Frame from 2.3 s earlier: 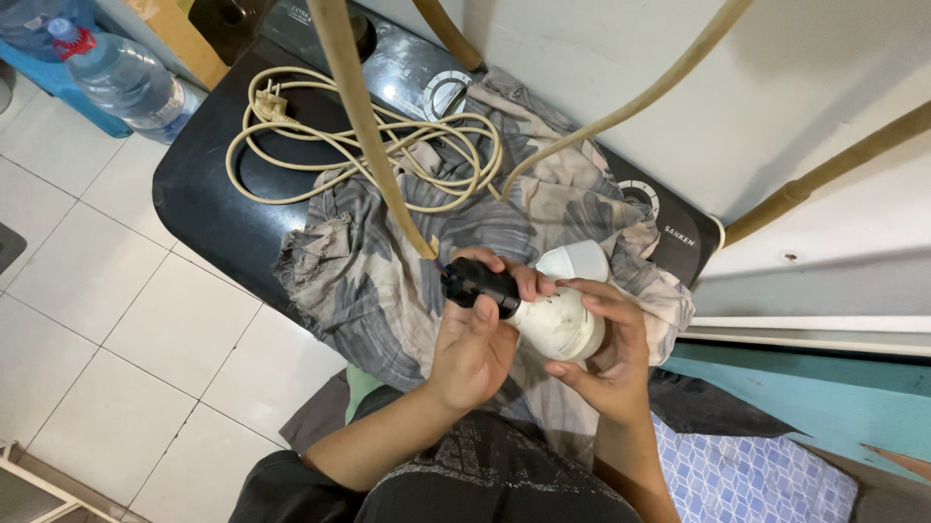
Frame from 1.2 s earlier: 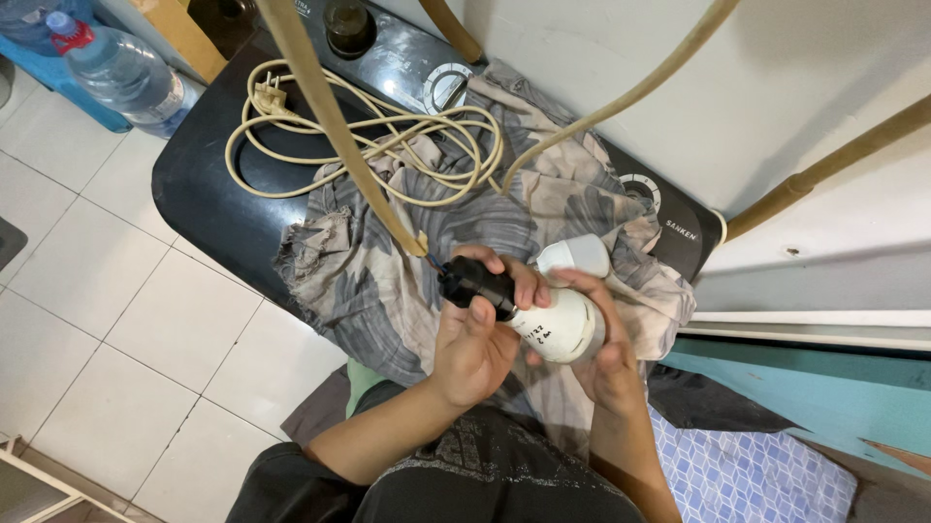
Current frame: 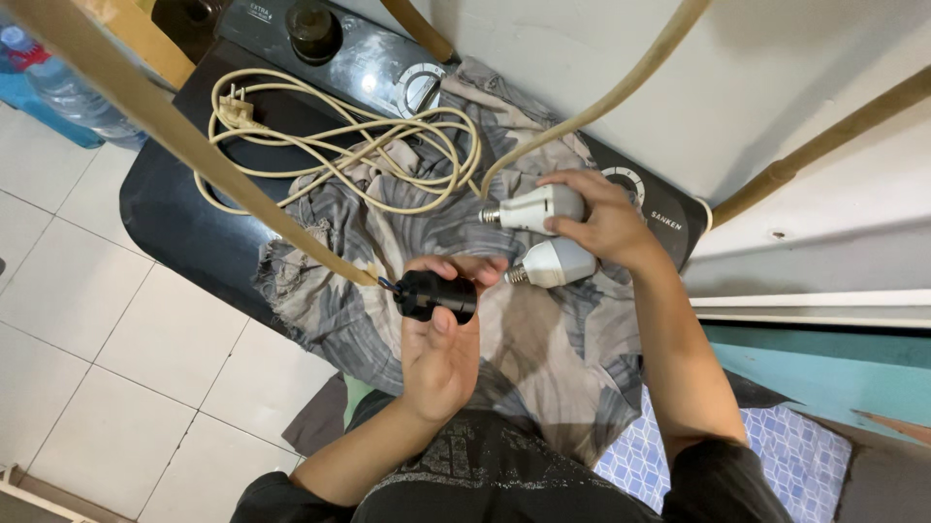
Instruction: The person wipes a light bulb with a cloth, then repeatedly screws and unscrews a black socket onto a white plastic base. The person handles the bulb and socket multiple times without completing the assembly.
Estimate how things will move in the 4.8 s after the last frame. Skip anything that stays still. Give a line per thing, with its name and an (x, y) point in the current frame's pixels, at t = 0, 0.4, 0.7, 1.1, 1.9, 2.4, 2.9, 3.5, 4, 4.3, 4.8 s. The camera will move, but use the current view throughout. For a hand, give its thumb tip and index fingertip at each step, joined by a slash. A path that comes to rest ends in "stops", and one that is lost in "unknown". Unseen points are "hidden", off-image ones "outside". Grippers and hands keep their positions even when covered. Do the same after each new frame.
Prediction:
black lamp socket on cord: (435, 296) (438, 290) (439, 290) (441, 293) (443, 303) (449, 309) (450, 322) (476, 345) (442, 330) (460, 340) (449, 325)
large cylindrical white bulb: (556, 263) (556, 263) (556, 263) (552, 268) (538, 347) (527, 352) (529, 361) (553, 363) (531, 358) (543, 357) (534, 349)
left hand: (442, 314)/(453, 275) (445, 305)/(456, 271) (445, 306)/(455, 271) (443, 310)/(456, 275) (433, 328)/(467, 279) (447, 336)/(474, 290) (466, 353)/(474, 304) (486, 382)/(500, 324) (450, 366)/(468, 310) (469, 375)/(486, 320) (456, 351)/(472, 305)
right hand: (549, 226)/(544, 182) (544, 225)/(531, 182) (550, 225)/(561, 176) (550, 290)/(591, 241) (537, 379)/(571, 307) (524, 377)/(561, 307) (553, 388)/(566, 301) (601, 362)/(554, 297) (522, 386)/(572, 322) (584, 378)/(556, 302) (523, 378)/(566, 309)

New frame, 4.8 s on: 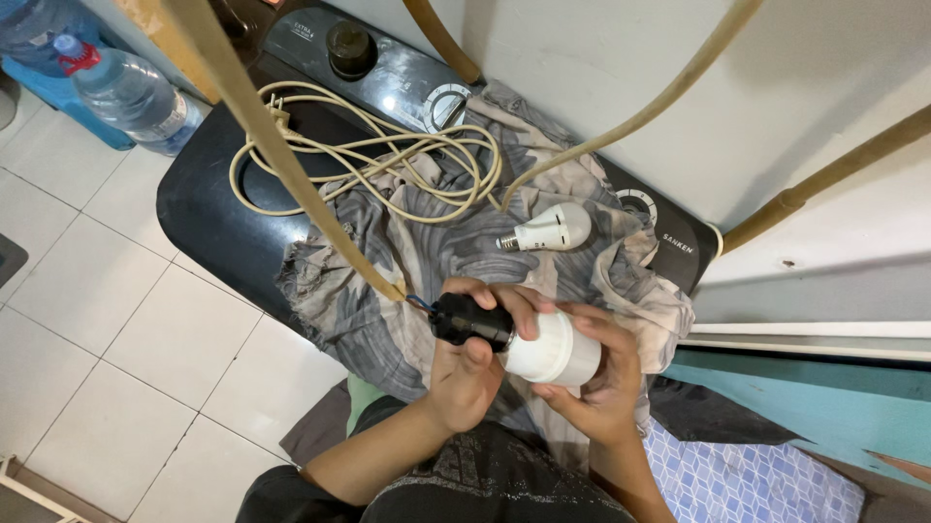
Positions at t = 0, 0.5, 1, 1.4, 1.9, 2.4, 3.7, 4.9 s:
black lamp socket on cord: (471, 323) (480, 332) (486, 332) (477, 321) (496, 331) (482, 320) (478, 326) (486, 332)
large cylindrical white bulb: (553, 349) (560, 353) (560, 357) (557, 350) (564, 364) (557, 348) (555, 349) (556, 362)
left hand: (478, 346)/(493, 306) (492, 360)/(504, 317) (492, 360)/(509, 318) (485, 348)/(502, 306) (504, 361)/(519, 322) (489, 347)/(505, 305) (493, 352)/(503, 310) (499, 360)/(510, 320)
right hand: (535, 386)/(580, 321) (595, 392)/(570, 302) (584, 392)/(574, 318) (544, 412)/(578, 319) (608, 377)/(566, 310) (544, 387)/(579, 317) (525, 409)/(575, 319) (532, 396)/(572, 331)

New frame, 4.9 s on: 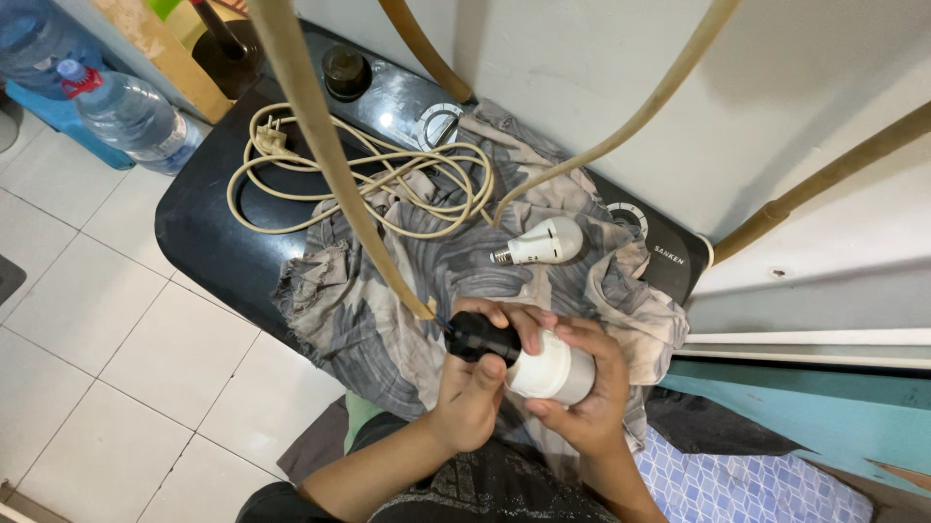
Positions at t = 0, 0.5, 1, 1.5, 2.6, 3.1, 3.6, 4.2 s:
black lamp socket on cord: (482, 338) (488, 335) (469, 319) (490, 330) (477, 324) (469, 326) (463, 312) (468, 313)
large cylindrical white bulb: (551, 369) (549, 370) (539, 352) (552, 366) (546, 351) (542, 356) (535, 347) (539, 344)
left hand: (494, 365)/(505, 326) (498, 362)/(514, 327) (471, 343)/(494, 302) (501, 355)/(517, 321) (488, 343)/(497, 309) (478, 348)/(491, 311) (472, 331)/(483, 297) (473, 329)/(486, 295)
right hand: (529, 402)/(566, 338) (554, 400)/(551, 323) (594, 367)/(549, 315) (580, 375)/(546, 313) (565, 381)/(559, 319) (598, 374)/(558, 310) (526, 390)/(561, 337) (543, 383)/(565, 324)

